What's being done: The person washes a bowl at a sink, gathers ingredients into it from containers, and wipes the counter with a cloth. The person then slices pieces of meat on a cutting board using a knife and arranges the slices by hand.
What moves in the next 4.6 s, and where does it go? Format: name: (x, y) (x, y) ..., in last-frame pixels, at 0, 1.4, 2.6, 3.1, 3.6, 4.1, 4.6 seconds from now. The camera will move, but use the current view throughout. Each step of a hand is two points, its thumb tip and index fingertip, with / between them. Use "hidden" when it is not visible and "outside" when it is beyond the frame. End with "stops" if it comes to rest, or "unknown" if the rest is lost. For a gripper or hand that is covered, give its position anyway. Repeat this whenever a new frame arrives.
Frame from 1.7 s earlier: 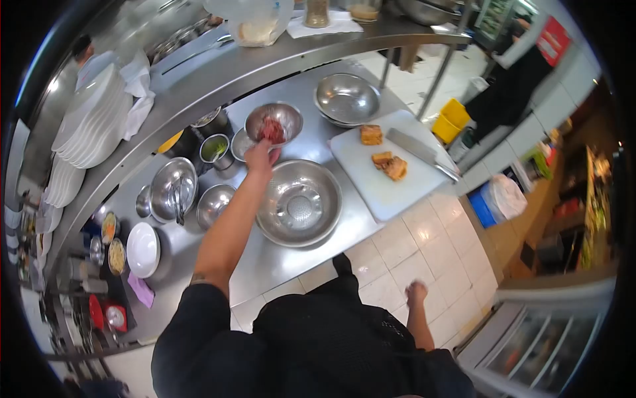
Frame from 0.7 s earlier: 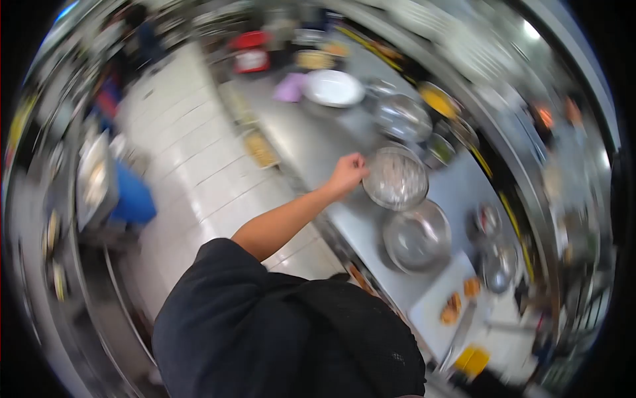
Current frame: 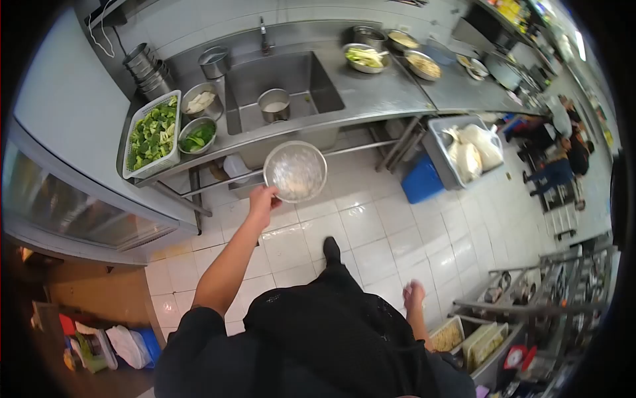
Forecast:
steel bowl with white residue: (295, 171) (266, 87) (269, 94) stops
small steel mixing bowl: hidden (277, 123) (277, 123) (277, 123) (262, 136) (270, 94) (268, 61)
left hand: (278, 186)/(276, 185) (268, 86)/(268, 89) (357, 269)/(356, 276) (353, 264)/(351, 268) (357, 265)/(355, 269) (313, 232)/(312, 237) (257, 68)/(254, 70)
right hand: (412, 279)/(411, 278) (261, 76)/(263, 77) (267, 63)/(266, 58) (276, 125)/(273, 111) (269, 136)/(272, 133) (274, 95)/(276, 94) (279, 67)/(281, 66)

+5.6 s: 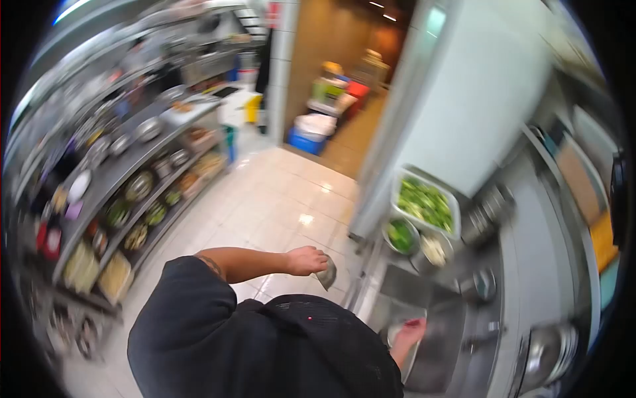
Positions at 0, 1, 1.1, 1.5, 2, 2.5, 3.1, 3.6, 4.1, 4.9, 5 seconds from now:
left hand: (312, 268)/(317, 266) (104, 394)/(102, 394) outside unknown
right hand: (421, 319)/(421, 317) (125, 250)/(126, 243) (85, 273)/(86, 269) unknown

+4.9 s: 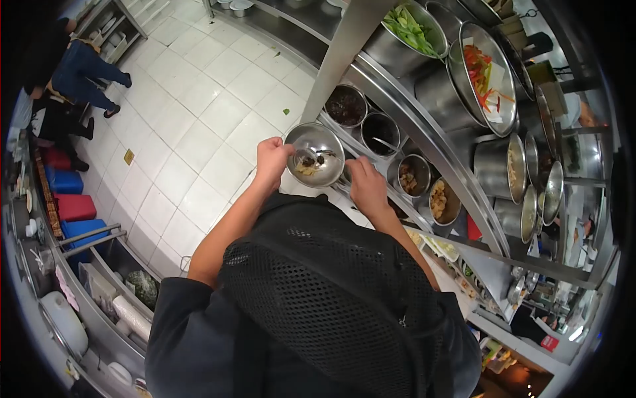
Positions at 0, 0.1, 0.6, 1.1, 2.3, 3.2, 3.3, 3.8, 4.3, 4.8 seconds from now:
small steel mixing bowl: (314, 155) (315, 154) (317, 161) (311, 154) (334, 173) (351, 181) (349, 179) (329, 196) (346, 178) (363, 191)
pinch of ginger strips: (305, 169) (311, 171) (311, 173) (304, 166) (324, 183) (341, 188) (342, 187) (324, 206) (338, 185) (354, 198)
metal sauce spoon: (326, 153) (339, 148) (336, 157) (354, 111) stops
metal black bean spoon: (385, 143) (385, 143) (385, 143) (381, 141) (378, 147) (367, 187) (385, 169) (378, 147) (367, 179) (393, 165)
left hand: (292, 147)/(281, 152) (290, 150)/(282, 154) (294, 155)/(286, 158) (289, 147)/(278, 150) (306, 166)/(296, 168) (326, 168)/(316, 176) (326, 167)/(316, 175) (307, 185)/(296, 193) (323, 163)/(311, 172) (339, 181)/(328, 192)
right hand: (358, 167)/(353, 159) (362, 168)/(357, 159) (360, 163)/(353, 156) (386, 140)/(388, 136) (387, 142)/(383, 143) (389, 190)/(386, 184) (400, 174)/(398, 168) (388, 145)/(386, 143) (391, 180)/(387, 176) (402, 172)/(400, 165)

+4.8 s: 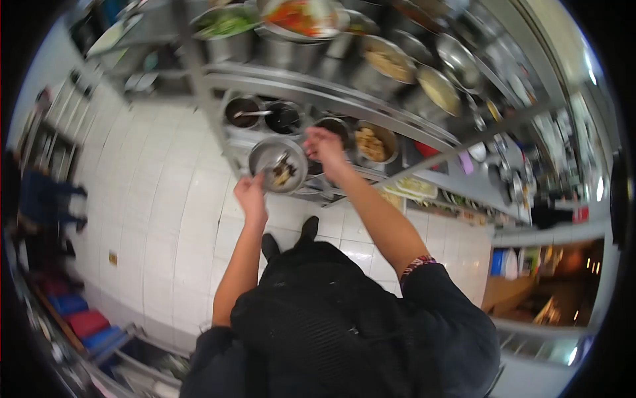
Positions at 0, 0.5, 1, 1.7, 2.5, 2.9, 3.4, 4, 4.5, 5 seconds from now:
small steel mixing bowl: (278, 165) (409, 242) (462, 219) (485, 190) (499, 184) (515, 162) stops
pinch of ginger strips: (281, 179) (409, 249) (462, 225) (486, 193) (500, 186) hidden hidden hidden hidden hidden
white boat-shaped dish: hidden hidden hidden (563, 150) (546, 179) (511, 165) stops
large steel colander: hidden hidden (516, 190) (516, 190) (516, 190) (516, 190) (516, 202) (489, 178) stops
medium empty steel bowl: hidden hidden (504, 169) (504, 169) (504, 169) (504, 169) (504, 169) (505, 171) (502, 195) (500, 165)
left hand: (261, 172)/(256, 185) (411, 231)/(400, 234) (466, 209)/(461, 208) (484, 183)/(483, 183) (499, 181)/(497, 181) (516, 160)/(515, 160) (512, 165)/(510, 161) (511, 177)/(509, 173) (508, 180)/(505, 176) (502, 166)/(497, 158)
right hand: (311, 135)/(307, 131) (426, 242)/(425, 249) (467, 229)/(468, 235) (558, 165)/(559, 164) (549, 182)/(548, 183) (513, 169)/(513, 167) (520, 214)/(519, 212) (518, 202)/(516, 201) (511, 196)/(509, 192) (518, 175)/(515, 170)

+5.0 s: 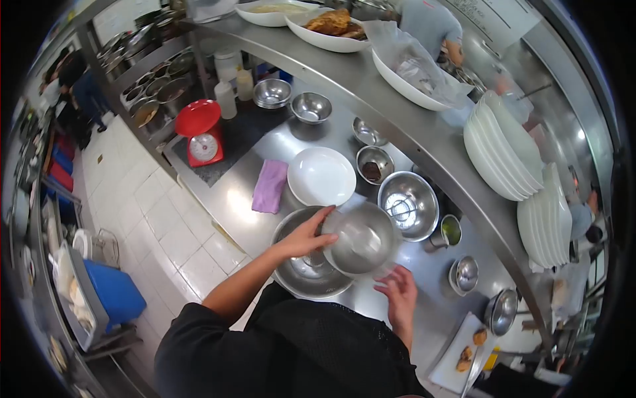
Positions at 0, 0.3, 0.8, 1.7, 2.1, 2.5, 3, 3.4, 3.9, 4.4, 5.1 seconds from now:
medium empty steel bowl: (360, 240) (256, 139) (264, 130) (243, 122) stops
small empty steel bowl: (311, 107) (311, 107) (308, 114) (276, 93) stops
empty steel bowl: (369, 131) hidden hidden hidden hidden hidden (460, 341) (481, 373) (496, 365) (379, 283) hidden
purple cloth: (269, 186) (269, 186) (269, 186) (269, 186) (269, 186) (269, 186) (269, 186) (269, 186) (269, 186) (269, 186) (275, 172)
left hand: (323, 224)/(324, 206) (252, 151)/(246, 148) (314, 126)/(313, 118) (252, 141)/(255, 134) (350, 144)/(354, 135) (358, 136)/(361, 132) (476, 358)/(488, 350) (423, 324)/(432, 314) (421, 326)/(425, 313) (370, 269)/(378, 251) (279, 185)/(281, 169)
right hand: (394, 279)/(399, 268) (390, 301)/(397, 294) (361, 336)/(365, 333) (347, 314)/(351, 312) (363, 319)/(368, 318) (377, 344)/(384, 340) (475, 377)/(481, 379) (489, 385)/(490, 380) (490, 371)/(487, 369) (427, 343)/(443, 338) (391, 337)/(403, 333)

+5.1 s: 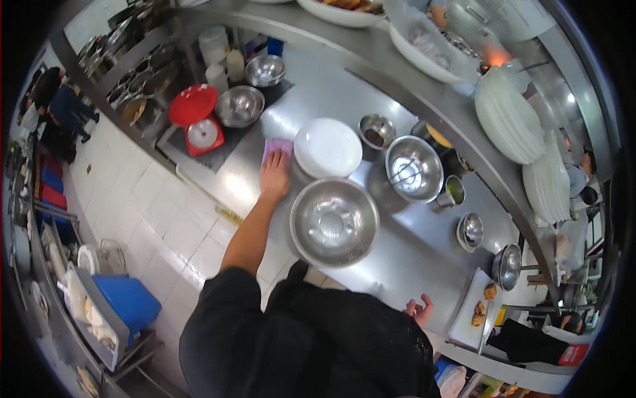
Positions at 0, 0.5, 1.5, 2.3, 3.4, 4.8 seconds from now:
purple cloth: (277, 150) (320, 102) (388, 211) (450, 234) (455, 310) (421, 265)
round white plate: (328, 148) (328, 148) (328, 148) (328, 148) (334, 135) (363, 128)
left hand: (283, 163)/(283, 146) (313, 95)/(317, 88) (371, 210)/(395, 206) (392, 275)/(392, 270) (307, 154)/(304, 143) (398, 287)/(404, 278)
right hand: (413, 300)/(423, 295) (411, 328)/(419, 322) (427, 300)/(430, 298) (438, 237)/(446, 224) (445, 315)/(455, 304) (411, 278)/(421, 263)

